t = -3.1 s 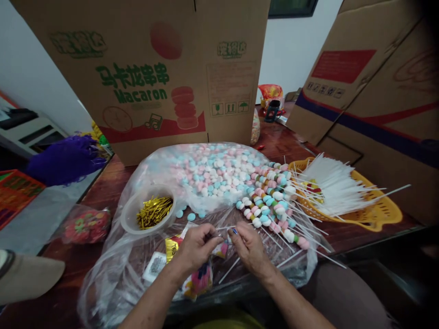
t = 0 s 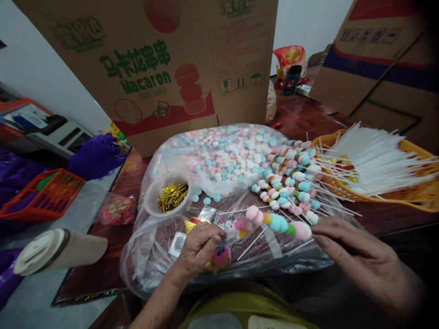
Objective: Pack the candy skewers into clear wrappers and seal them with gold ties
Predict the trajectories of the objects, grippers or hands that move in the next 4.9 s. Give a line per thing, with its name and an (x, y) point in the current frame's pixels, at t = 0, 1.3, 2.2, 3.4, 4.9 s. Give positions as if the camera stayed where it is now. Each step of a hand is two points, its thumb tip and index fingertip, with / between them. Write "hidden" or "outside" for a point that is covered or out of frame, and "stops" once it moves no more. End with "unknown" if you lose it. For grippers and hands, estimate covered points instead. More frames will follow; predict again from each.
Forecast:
pastel candy skewer: (278, 223) (260, 240) (250, 247) (226, 294) (216, 281)
clear printed wrapper: (232, 230) (248, 239) (249, 247) (234, 288) (222, 270)
left hand: (218, 240)/(226, 240) (244, 254)/(240, 229) (237, 253)/(240, 245) outside/(259, 291) (239, 304)/(243, 241)
right hand: (320, 240)/(312, 234) (295, 238)/(286, 241) (277, 245)/(278, 254) (254, 282)/(258, 288) (250, 228)/(241, 221)

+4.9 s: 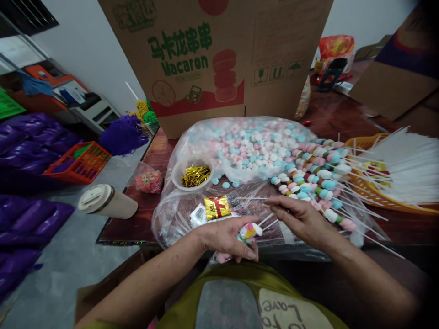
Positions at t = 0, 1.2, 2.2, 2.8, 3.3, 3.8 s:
pastel candy skewer: (237, 244) (235, 230) (231, 240) (232, 242) (235, 236) (241, 232)
clear printed wrapper: (242, 238) (238, 228) (239, 232) (238, 236) (241, 232) (243, 230)
left hand: (259, 261)/(262, 220) (246, 239)/(246, 220) (255, 245)/(250, 239) (246, 221)/(245, 226) (251, 221)/(248, 223) (247, 207)/(248, 208)
right hand: (273, 207)/(264, 201) (250, 233)/(250, 241) (260, 219)/(258, 222) (258, 206)/(258, 213) (253, 212)/(255, 221) (253, 217)/(253, 226)

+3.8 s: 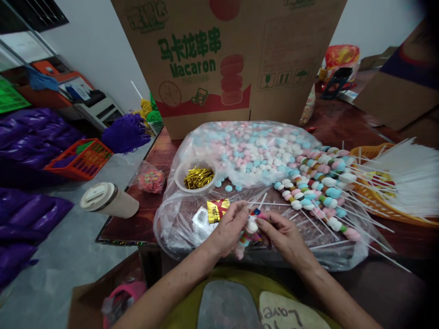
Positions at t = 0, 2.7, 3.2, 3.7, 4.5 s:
pastel candy skewer: (246, 238) (176, 232) (182, 224) (207, 222) (235, 233)
clear printed wrapper: (247, 236) (176, 230) (182, 222) (207, 220) (236, 231)
gold twist tie: hidden hidden (203, 168) (233, 189) (241, 216)
left hand: (252, 213)/(253, 214) (176, 209)/(180, 212) (180, 203)/(190, 203) (209, 201)/(211, 201) (239, 222)/(237, 234)
right hand: (258, 224)/(257, 232) (193, 172)/(195, 174) (204, 169)/(207, 172) (240, 190)/(237, 193) (240, 221)/(245, 227)

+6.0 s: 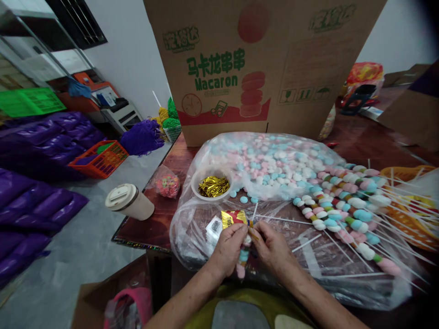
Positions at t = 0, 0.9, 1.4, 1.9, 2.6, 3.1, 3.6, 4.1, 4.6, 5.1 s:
pastel candy skewer: (244, 255) (240, 264) (246, 248) (252, 221) (259, 216) hidden hidden hidden hidden hidden
clear printed wrapper: (244, 253) (241, 262) (246, 247) (251, 225) (258, 219) hidden hidden hidden hidden hidden
gold twist tie: (252, 229) (254, 235) (252, 229) (247, 252) (251, 237) hidden hidden hidden hidden hidden
clear printed wrapper: hidden hidden hidden hidden hidden hidden (268, 238) (290, 237) (282, 241) (282, 239)
left hand: (248, 227)/(253, 239) (251, 235)/(248, 248) (249, 228)/(243, 227) (219, 205)/(253, 234) (254, 225)/(257, 233) (279, 265)/(273, 274) (278, 235)/(276, 231) (284, 228)/(284, 232) (282, 247)/(279, 251) (279, 237)/(273, 246)
right hand: (251, 231)/(256, 242) (252, 242)/(261, 258) (260, 234)/(256, 241) (256, 240)/(258, 253) (252, 239)/(257, 262) unknown

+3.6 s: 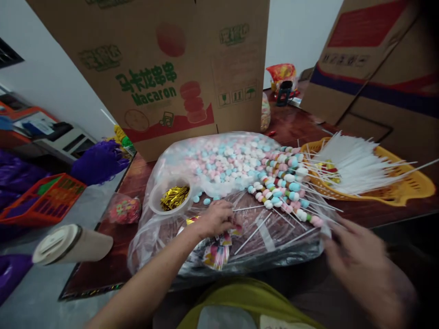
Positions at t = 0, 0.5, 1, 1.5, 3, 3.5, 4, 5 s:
pastel candy skewer: hidden hidden hidden hidden (264, 223) (263, 234) (253, 238) (245, 247)
clear printed wrapper: (228, 232) (240, 225) (234, 231) (233, 230) (225, 236) (226, 236) (237, 236) (242, 248)
left hand: (235, 226)/(235, 223) (235, 219)/(238, 222) (235, 237)/(235, 241) (229, 230)/(229, 239) (216, 230)/(224, 232) (219, 230)/(215, 242) (231, 235)/(232, 235) (263, 276)/(253, 263)
right hand: (311, 235)/(309, 223) (246, 220)/(243, 212) (243, 231)/(242, 238) (241, 222)/(246, 231) (314, 239)/(298, 232) (321, 244)/(296, 241) (300, 241)/(286, 241) (278, 239)/(270, 245)

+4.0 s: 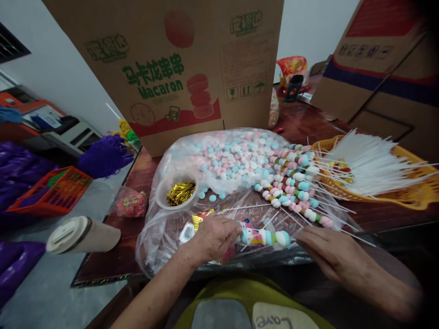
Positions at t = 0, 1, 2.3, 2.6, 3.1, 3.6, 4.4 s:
pastel candy skewer: (261, 237) (253, 246) (256, 240) (257, 255) (251, 248) (257, 242) (241, 251)
clear printed wrapper: (245, 235) (249, 246) (250, 240) (247, 255) (249, 248) (257, 242) (243, 249)
left hand: (239, 233)/(239, 233) (271, 276)/(261, 262) (265, 265)/(261, 233) (255, 296)/(254, 278) (263, 278)/(252, 259) (269, 269)/(265, 249) (246, 252)/(243, 267)
right hand: (311, 242)/(296, 241) (288, 239)/(279, 245) (300, 247)/(292, 255) (305, 250)/(291, 254) (292, 253)/(281, 253) (268, 248)/(269, 254) (254, 244)/(248, 248)

